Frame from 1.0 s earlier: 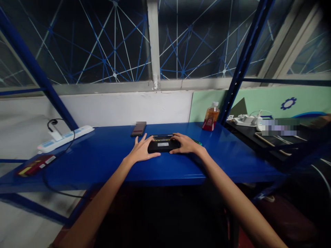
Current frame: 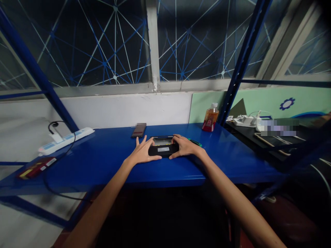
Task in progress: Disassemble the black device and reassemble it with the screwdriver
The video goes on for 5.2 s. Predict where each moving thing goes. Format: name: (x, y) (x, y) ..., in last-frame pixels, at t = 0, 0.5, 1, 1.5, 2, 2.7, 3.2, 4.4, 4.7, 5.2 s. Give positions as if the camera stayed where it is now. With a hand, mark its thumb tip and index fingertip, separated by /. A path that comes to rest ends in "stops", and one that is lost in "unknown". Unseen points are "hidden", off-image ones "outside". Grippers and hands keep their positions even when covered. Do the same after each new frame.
black device panel with green circuit board: (163, 149) (162, 149) (162, 148) (161, 143) (161, 141) (161, 145) (163, 154) (165, 153) (167, 151) (166, 149)
green-handled screwdriver: (197, 143) (197, 143) (197, 143) (197, 143) (197, 143) (197, 143) (197, 143) (188, 138) (187, 136) (185, 123)
left hand: (159, 158)/(156, 146) (159, 158)/(153, 148) (159, 155)/(154, 148) (155, 144)/(153, 145) (153, 143)/(152, 138) (151, 140)/(152, 139) (153, 147)/(153, 149) (170, 150)/(169, 137) (169, 145)/(167, 140) (169, 144)/(167, 139)
right hand: (171, 159)/(172, 145) (170, 157)/(170, 144) (169, 155)/(169, 144) (170, 146)/(169, 141) (170, 142)/(170, 138) (171, 138)/(170, 135) (170, 146)/(173, 148) (187, 142)/(190, 136) (184, 138)/(187, 137) (182, 121)/(184, 122)

